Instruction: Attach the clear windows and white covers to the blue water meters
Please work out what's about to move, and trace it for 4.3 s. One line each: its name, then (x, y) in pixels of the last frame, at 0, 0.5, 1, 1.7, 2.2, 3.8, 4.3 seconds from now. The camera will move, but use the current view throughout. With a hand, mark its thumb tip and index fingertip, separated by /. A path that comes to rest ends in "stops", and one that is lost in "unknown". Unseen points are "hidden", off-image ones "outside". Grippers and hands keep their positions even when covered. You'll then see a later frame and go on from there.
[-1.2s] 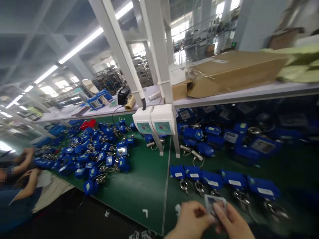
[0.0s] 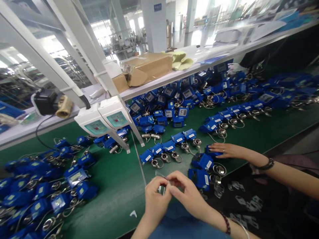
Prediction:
blue water meter: (200, 179) (200, 179) (200, 179) (193, 175) (181, 173) (158, 204) (163, 215)
white cover with clear window: (163, 187) (176, 170) (192, 184) (232, 160) (184, 151) outside (172, 214)
white backing paper: hidden (172, 187) (194, 195) hidden hidden hidden hidden
left hand: (166, 184)/(169, 189) (166, 197)/(169, 203) (191, 187)/(188, 190) (191, 173)/(192, 175) (186, 197)/(159, 171) (166, 224)/(135, 197) (171, 235)/(140, 205)
right hand: (169, 182)/(169, 176) (181, 162)/(182, 171) (197, 205)/(191, 186) (239, 169)/(236, 167) (186, 173)/(185, 160) (192, 231)/(188, 236) (180, 199)/(177, 197)

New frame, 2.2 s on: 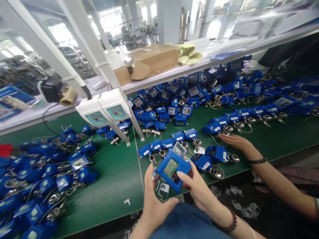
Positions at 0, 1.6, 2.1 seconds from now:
blue water meter: (173, 171) (143, 196) (146, 206)
white cover with clear window: (180, 149) outside (155, 207)
left hand: (175, 194)/(153, 166) (150, 214)/(123, 187) (153, 225)/(126, 195)
right hand: (177, 171)/(180, 159) (169, 225)/(164, 229) (165, 195)/(163, 192)

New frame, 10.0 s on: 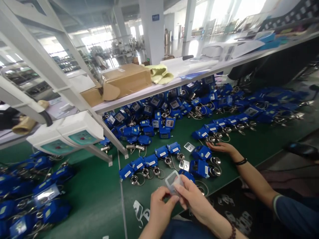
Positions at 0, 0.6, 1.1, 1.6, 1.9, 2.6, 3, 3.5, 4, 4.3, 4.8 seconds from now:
blue water meter: (188, 177) (188, 177) (188, 177) (188, 177) (188, 177) (186, 180) (186, 189) (161, 205) (135, 225) (136, 227) (137, 229)
white cover with clear window: (174, 183) (156, 204) (152, 207) (149, 200) (188, 182) (216, 184) (203, 179) (156, 164) outside outside outside
white backing paper: hidden hidden hidden (146, 203) (186, 232) hidden hidden hidden hidden hidden hidden
left hand: (179, 194)/(176, 200) (160, 217)/(158, 223) (142, 218)/(146, 225) (145, 221)/(149, 230) (177, 238)/outside (182, 173)/(185, 185) (185, 187)/(181, 179) (153, 234)/(138, 196) outside/(99, 223) outside/(94, 230) outside
right hand: (173, 183)/(174, 186) (155, 208)/(156, 208) (152, 206)/(156, 194) (153, 197)/(153, 205) (195, 180)/(194, 187) (224, 188)/(221, 192) (206, 182)/(209, 172) (159, 198)/(161, 171) (146, 235)/(150, 202) (142, 237)/(146, 222) outside/(144, 231)

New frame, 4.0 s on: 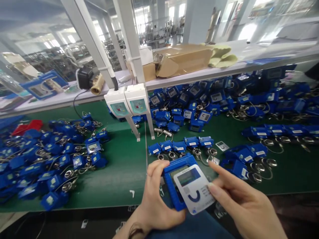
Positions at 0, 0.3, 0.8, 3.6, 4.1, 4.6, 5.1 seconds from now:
white cover with clear window: (194, 189) (186, 188) (188, 189) hidden hidden hidden hidden
white cover with clear window: (213, 161) (213, 161) (213, 161) (213, 161) (208, 162) (208, 163) (206, 167)
left hand: (182, 202)/(168, 164) (178, 204)/(166, 166) (178, 204)/(170, 172) unknown
right hand: (209, 186)/(205, 166) (200, 188)/(196, 181) (200, 189)/(197, 186) (216, 157)/(214, 158) (211, 157)/(214, 155) (209, 157)/(212, 159) (212, 165)/(206, 171)

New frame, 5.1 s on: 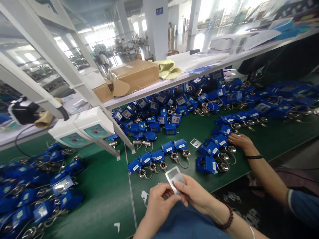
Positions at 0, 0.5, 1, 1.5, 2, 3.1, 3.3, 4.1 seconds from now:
white cover with clear window: (176, 179) (165, 187) (177, 184) (175, 180) (203, 180) (217, 174) (220, 175) (255, 167)
left hand: (179, 194)/(177, 195) (168, 194)/(165, 205) (167, 192)/(171, 192) (174, 187)/(177, 195) (202, 181)/(199, 186) (222, 176)/(216, 177) (221, 178)/(217, 180) (236, 172)/(236, 177)
right hand: (173, 182)/(173, 187) (164, 192)/(164, 196) (174, 185)/(173, 185) (181, 176)/(180, 187) (210, 183)/(206, 189) (225, 181)/(220, 185) (227, 180)/(224, 188) (252, 177)/(247, 172)

